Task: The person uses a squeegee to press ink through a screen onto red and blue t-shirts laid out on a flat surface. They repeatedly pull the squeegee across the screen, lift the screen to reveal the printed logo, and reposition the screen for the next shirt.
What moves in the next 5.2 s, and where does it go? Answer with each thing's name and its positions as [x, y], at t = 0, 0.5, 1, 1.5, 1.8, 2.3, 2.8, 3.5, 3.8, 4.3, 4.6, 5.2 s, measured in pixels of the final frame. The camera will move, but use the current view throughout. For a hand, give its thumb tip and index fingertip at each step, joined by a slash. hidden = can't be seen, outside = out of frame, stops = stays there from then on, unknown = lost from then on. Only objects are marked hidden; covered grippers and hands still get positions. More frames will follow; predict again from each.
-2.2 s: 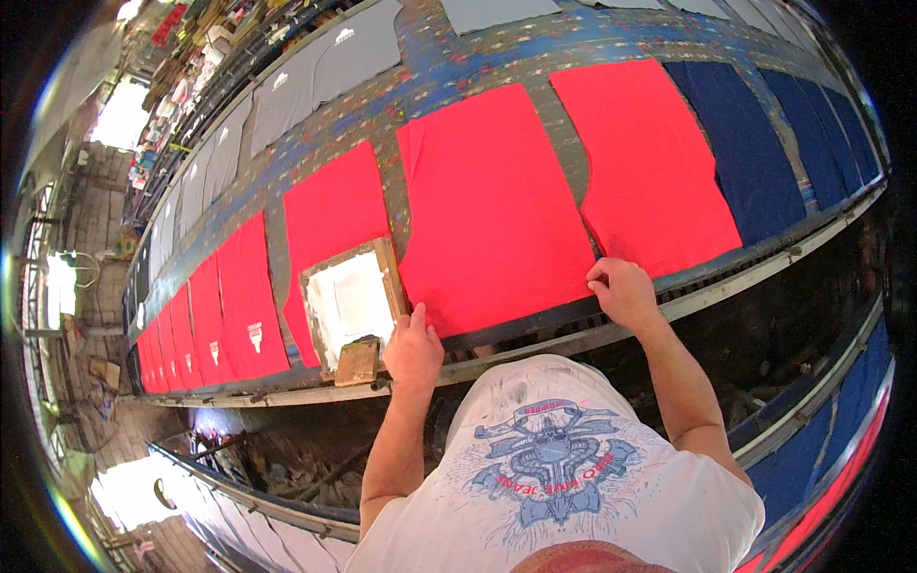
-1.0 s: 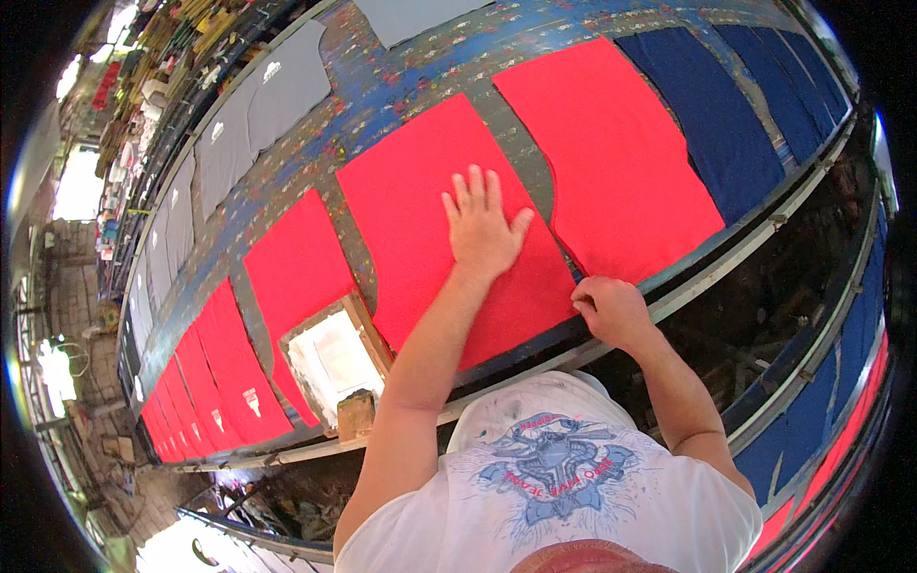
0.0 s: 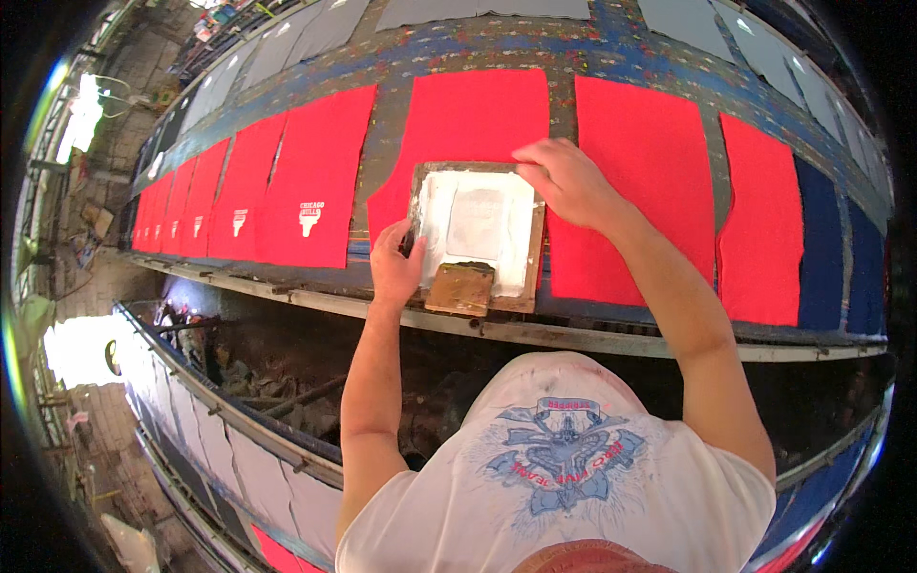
wooden printing screen: [477, 232] [484, 233] [472, 226] [592, 223] [640, 245] [644, 249] [645, 248] [646, 263] [650, 258] stops
wooden squeegee: [460, 288] [460, 288] [460, 288] [460, 288] [460, 288] [460, 288] [630, 301] [643, 221] [665, 256] [661, 236] [653, 265] [654, 219]
left hand: [418, 239]/[407, 223] [430, 254]/[422, 233] [412, 253]/[401, 239] [515, 247]/[509, 227] [574, 263]/[571, 243] [574, 263]/[568, 244] [582, 245]/[586, 213] [598, 242]/[597, 220] [599, 241]/[597, 219] [592, 237]/[592, 217] [588, 245]/[592, 213] [585, 248]/[591, 210]
right hand: [524, 172]/[522, 160] [474, 148]/[504, 159] [552, 120]/[549, 119] [636, 313]/[652, 277] [675, 320]/[688, 288] [681, 324]/[687, 297] [650, 328]/[646, 308] [662, 230]/[647, 216] [679, 270]/[665, 259] [677, 242]/[664, 230] [662, 278]/[649, 265] [669, 229]/[653, 212]

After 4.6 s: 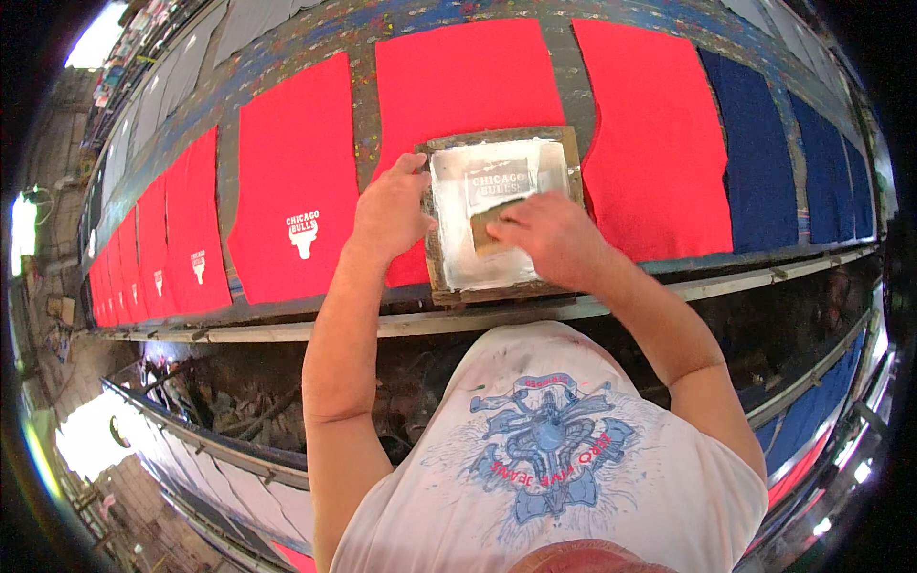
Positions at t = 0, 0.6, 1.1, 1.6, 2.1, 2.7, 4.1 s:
wooden squeegee: [499, 228] [491, 170] [497, 231] [499, 282] [510, 284] stops
left hand: [427, 220]/[425, 183] [426, 223]/[424, 179] [427, 210]/[426, 180] [425, 212]/[425, 172] [447, 201]/[448, 176] [623, 163]/[623, 159] [585, 88]/[584, 80]
right hand: [520, 239]/[498, 227] [522, 175]/[495, 160] [524, 245]/[498, 229] [510, 309]/[499, 281] [701, 249]/[705, 246] [720, 229]/[723, 227] [683, 81]/[686, 77]

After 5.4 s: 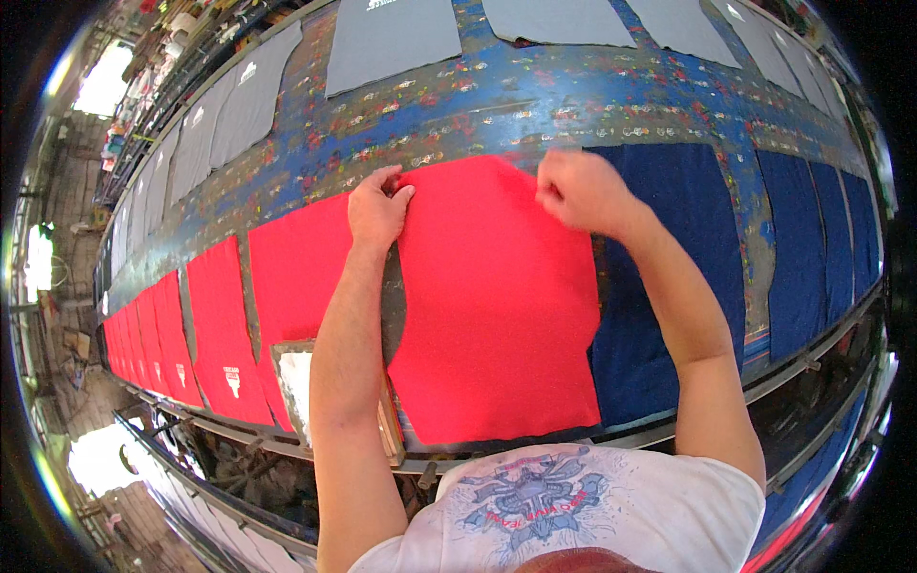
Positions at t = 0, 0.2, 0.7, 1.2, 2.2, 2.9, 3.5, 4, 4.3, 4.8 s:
left hand: [408, 191]/[398, 172] [402, 191]/[403, 164] [411, 194]/[400, 172] [403, 194]/[388, 166] [475, 243]/[432, 201] [516, 405]/[523, 361] [358, 402]/[352, 397] [317, 398]/[300, 379] [323, 401]/[307, 387] [301, 410]/[285, 404]
right hand: [545, 200]/[552, 195] [532, 290]/[537, 283] [561, 171]/[555, 150] [560, 150]/[558, 129] [505, 201]/[514, 156] [517, 310]/[512, 280] [526, 335]/[523, 308] [320, 322]/[330, 296] [310, 306]/[347, 291] [298, 278]/[325, 258]

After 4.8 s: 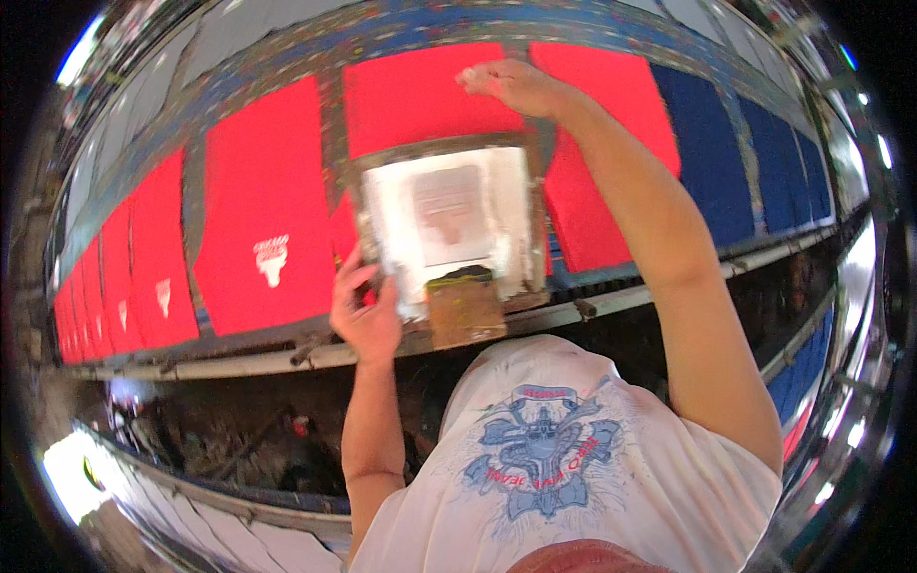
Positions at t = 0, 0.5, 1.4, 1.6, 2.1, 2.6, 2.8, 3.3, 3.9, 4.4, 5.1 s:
wooden printing screen: [449, 225] [429, 206] [430, 204] [429, 208] [428, 200] [427, 195] [431, 185] [430, 189] [435, 186] [437, 193] [434, 197]
wooden squeegee: [464, 308] [464, 308] [464, 308] [464, 308] [464, 308] [464, 308] [429, 276] [443, 242] [447, 209] [417, 146] [415, 178]
left hand: [389, 280]/[371, 268] [351, 261]/[332, 251] [371, 247]/[367, 237] [370, 243]/[364, 235] [366, 238]/[358, 230] [366, 233]/[358, 226] [371, 233]/[354, 203] [385, 221]/[370, 192] [380, 212]/[376, 196] [373, 221]/[368, 199] [370, 232]/[363, 203]
right hand: [462, 78]/[463, 84] [537, 303]/[536, 251] [513, 313]/[521, 271] [509, 321]/[519, 274] [508, 321]/[514, 273] [501, 300]/[508, 265] [458, 316]/[443, 288] [470, 269]/[446, 243] [477, 241]/[444, 211] [446, 158]/[412, 140] [447, 181]/[418, 169]

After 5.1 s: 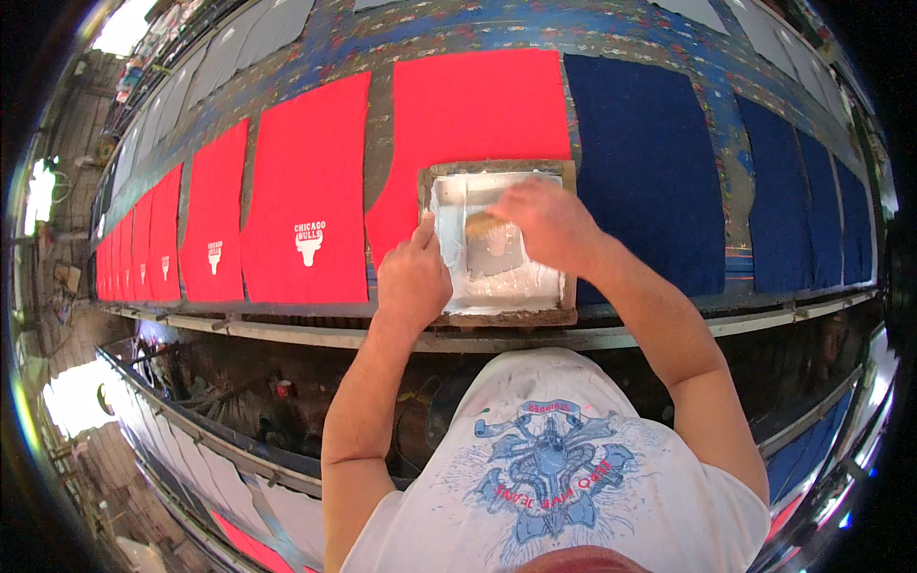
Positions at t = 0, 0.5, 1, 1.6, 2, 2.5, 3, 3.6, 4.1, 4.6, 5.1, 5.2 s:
wooden squeegee: [490, 222] [492, 283] [495, 312] stops
navy fabric panel: [645, 172] [645, 172] [645, 172] [645, 172] [645, 172] [645, 172] [641, 197] [647, 188] [659, 158] outside [644, 169] [642, 170]
left hand: [434, 264]/[430, 237] [435, 259]/[431, 240] [439, 247]/[431, 228] [500, 440]/[506, 431] [606, 435]/[613, 427] [638, 444]/[639, 439] [585, 458]/[588, 454] [629, 326]/[645, 301] [587, 240]/[601, 207] outside [567, 228]/[564, 223] [566, 232]/[563, 226]
right hand: [519, 229]/[495, 214] [511, 299]/[491, 281] [519, 339]/[513, 313] [709, 295]/[718, 279] [727, 275]/[732, 260] [706, 284]/[709, 283] [684, 272]/[692, 274] [697, 254]/[695, 253] [737, 187]/[735, 191] [826, 70]/[822, 70] [708, 242]/[708, 218] [704, 246]/[702, 227]

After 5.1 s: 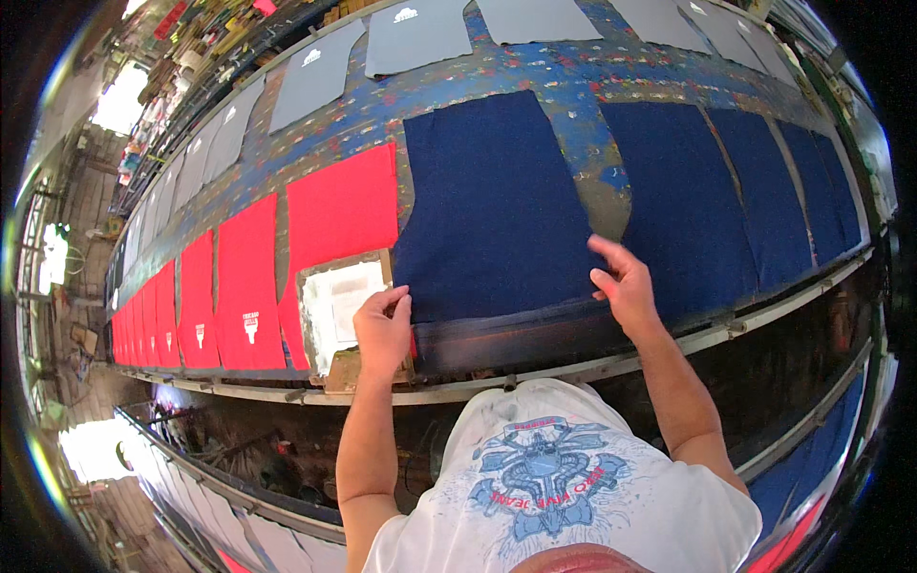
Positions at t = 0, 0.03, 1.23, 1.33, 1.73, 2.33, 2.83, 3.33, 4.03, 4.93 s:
navy fabric panel: [491, 211] [493, 211] [499, 232] [499, 233] [495, 241] stops
left hand: [402, 293]/[403, 288] [403, 296]/[404, 291] [420, 336]/[420, 328] [424, 335]/[422, 322] [487, 263]/[456, 223] [562, 152]/[532, 119] [516, 186]/[507, 147] [510, 205]/[499, 169] [547, 284]/[553, 245] [594, 516]/[619, 499]
right hand: [592, 269]/[589, 240] [590, 274]/[586, 252] [588, 313]/[587, 308] [588, 315]/[588, 309] [585, 324]/[588, 316] [579, 331]/[582, 327] [584, 343]/[589, 333] [560, 428]/[569, 418] [539, 426]/[545, 414] [554, 403]/[555, 391]

